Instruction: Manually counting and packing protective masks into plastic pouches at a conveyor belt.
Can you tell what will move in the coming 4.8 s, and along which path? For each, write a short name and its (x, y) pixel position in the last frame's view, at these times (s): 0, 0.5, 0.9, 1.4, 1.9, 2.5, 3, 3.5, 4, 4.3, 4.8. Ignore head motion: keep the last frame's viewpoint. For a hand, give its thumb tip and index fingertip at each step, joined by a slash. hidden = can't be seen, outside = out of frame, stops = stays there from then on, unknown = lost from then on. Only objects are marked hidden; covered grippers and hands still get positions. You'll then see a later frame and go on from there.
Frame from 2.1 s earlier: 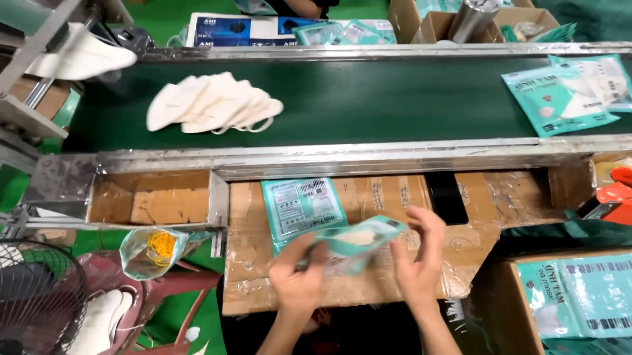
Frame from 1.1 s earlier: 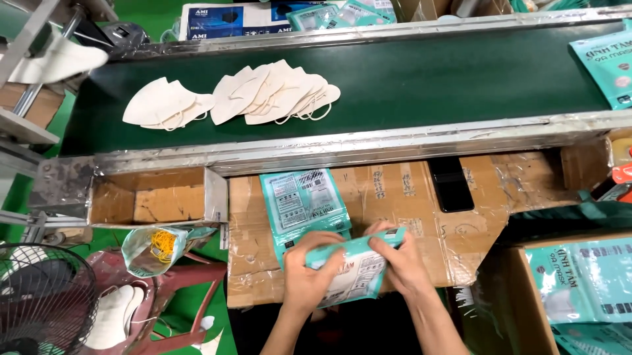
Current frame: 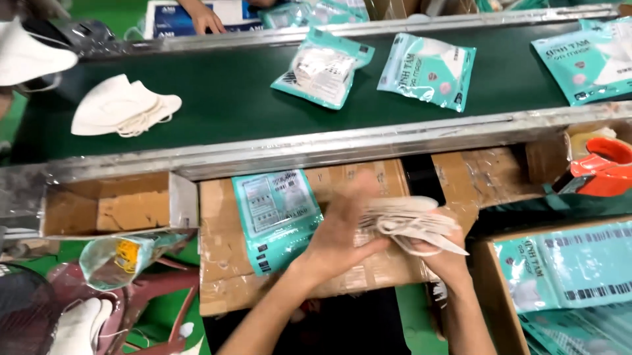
teal plastic mask pouch: (275, 204) (275, 204) (275, 204) (275, 204) (275, 204) (267, 216) (271, 215) (255, 212) (305, 249) (309, 250) (329, 276)
stack of white masks: (407, 223) (394, 238) (399, 241) (398, 249) (401, 227) (316, 245) (316, 248) (301, 243) hidden hidden hidden
left hand: (387, 239)/(386, 210) (394, 258)/(359, 198) (389, 261)/(362, 207) (394, 268)/(371, 211) (351, 255)/(350, 230) (291, 243)/(290, 233) (300, 268)/(297, 266) (286, 248)/(283, 240) (291, 271)/(288, 247) (277, 259)/(274, 251) (287, 264)/(285, 259)
right hand: (397, 241)/(400, 215) (388, 253)/(422, 208) (394, 252)/(429, 206) (384, 261)/(425, 208) (413, 236)/(414, 220) (327, 228)/(325, 221) (328, 240)/(332, 227) (330, 253)/(324, 244) (340, 254)/(342, 236) (351, 242)/(360, 223) (366, 234)/(365, 240)

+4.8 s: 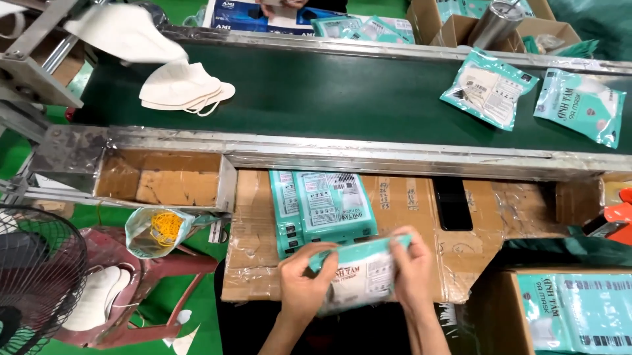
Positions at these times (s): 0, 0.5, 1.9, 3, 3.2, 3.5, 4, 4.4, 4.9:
teal plastic mask pouch: (359, 273) (359, 269) (548, 109) stops
stack of white masks: (186, 88) (186, 88) (186, 88) (186, 88) (186, 88) (186, 88) (186, 88) (303, 86) (439, 242)
left hand: (331, 253)/(329, 248) (339, 258)/(339, 253) (397, 314)/(388, 287) unknown
right hand: (403, 238)/(401, 244) (373, 249)/(374, 247) (274, 252)/(271, 218) unknown

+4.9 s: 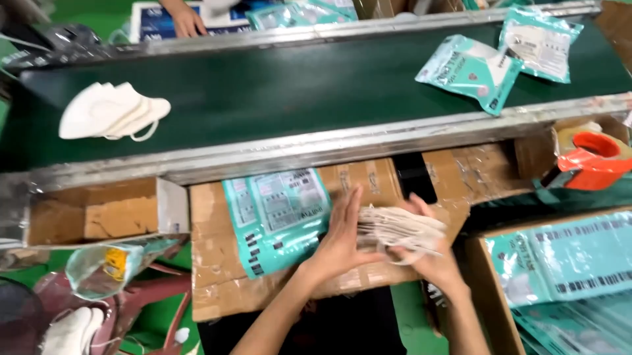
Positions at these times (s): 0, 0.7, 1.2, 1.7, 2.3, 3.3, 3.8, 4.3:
teal plastic mask pouch: (292, 201) (292, 201) (286, 205) (281, 216) (278, 208) (308, 259) (331, 276) (406, 108)
stack of white masks: (400, 232) (389, 238) (344, 235) (313, 261) (299, 242) hidden hidden hidden
stack of white masks: (114, 111) (114, 111) (114, 111) (114, 111) (114, 111) (114, 111) (114, 111) (218, 95)
left hand: (384, 258)/(359, 190) (377, 245)/(362, 207) (300, 238)/(303, 233) (292, 234)/(288, 236) (299, 244)/(293, 231) (273, 254)/(264, 238) (296, 261)/(295, 254) (270, 130)/(208, 81)
right hand: (392, 243)/(405, 206) (396, 254)/(401, 227) (370, 221)/(368, 208) (325, 242)/(332, 235) (328, 230)/(337, 213) (357, 228)/(357, 228) (353, 241)/(353, 239) (368, 148)/(386, 135)

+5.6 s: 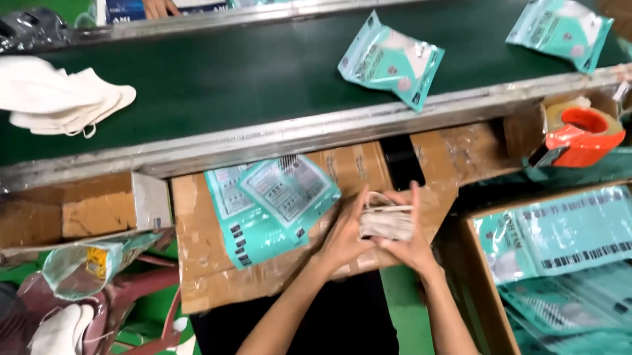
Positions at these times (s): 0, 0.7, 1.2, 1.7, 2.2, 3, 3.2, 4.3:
teal plastic mask pouch: (289, 189) (293, 190) (311, 207) (305, 204) (318, 204) (296, 187) (325, 190) (320, 294)
stack of white masks: (386, 220) (395, 204) (403, 228) (372, 229) (360, 256) (334, 213) (336, 198) hidden
left hand: (374, 244)/(364, 189) (322, 223)/(324, 216) (337, 244)/(341, 234) (328, 246)/(332, 232) (329, 235)/(335, 225) (318, 229)/(308, 216) (350, 265)/(350, 250) (268, 287)/(269, 287)
right hand: (376, 244)/(422, 187) (408, 222)/(412, 222) (427, 224)/(424, 210) (392, 223)/(382, 216) (361, 239)/(363, 231) (343, 234)/(338, 226) (357, 225)/(349, 218) (347, 255)/(347, 255)

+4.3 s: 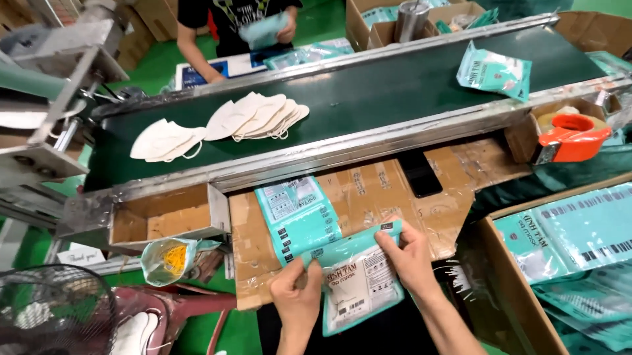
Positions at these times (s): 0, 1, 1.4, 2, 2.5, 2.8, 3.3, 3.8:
teal plastic mask pouch: (357, 276) (388, 79) stops
teal plastic mask pouch: (294, 204) (294, 204) (294, 204) (294, 204) (294, 204) (291, 207) (289, 211) (312, 190)
stack of white masks: (257, 117) (251, 117) (372, 182) (403, 207) (395, 212) (346, 219) (328, 224) (336, 225)
left hand: (315, 262)/(316, 263) (285, 132)/(264, 98) (358, 204)/(370, 182) (404, 238)/(380, 193) (352, 228)/(341, 203) (306, 229)/(306, 222) (306, 227)/(308, 220) (320, 217)/(320, 208)
right hand: (378, 235)/(377, 236) (355, 140)/(360, 113) (383, 197)/(385, 161) (396, 236)/(421, 186) (408, 213)/(405, 204) (367, 206)/(364, 197) (344, 212)/(338, 207) (340, 216)/(345, 209)

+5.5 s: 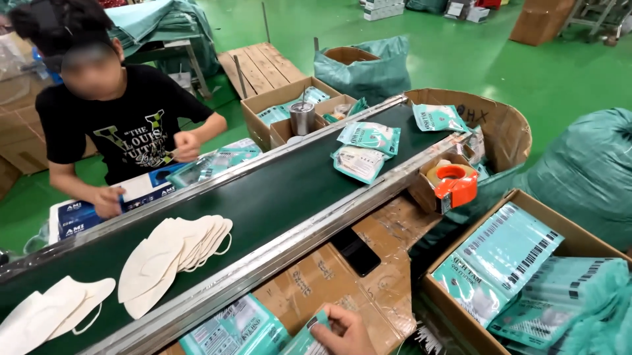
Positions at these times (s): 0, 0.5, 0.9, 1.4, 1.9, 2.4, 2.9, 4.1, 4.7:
teal plastic mask pouch: (308, 338) (304, 342) (300, 345) (274, 192) stops
pile of empty teal pouches: (235, 329) (235, 329) (235, 329) (235, 329) outside outside outside outside outside

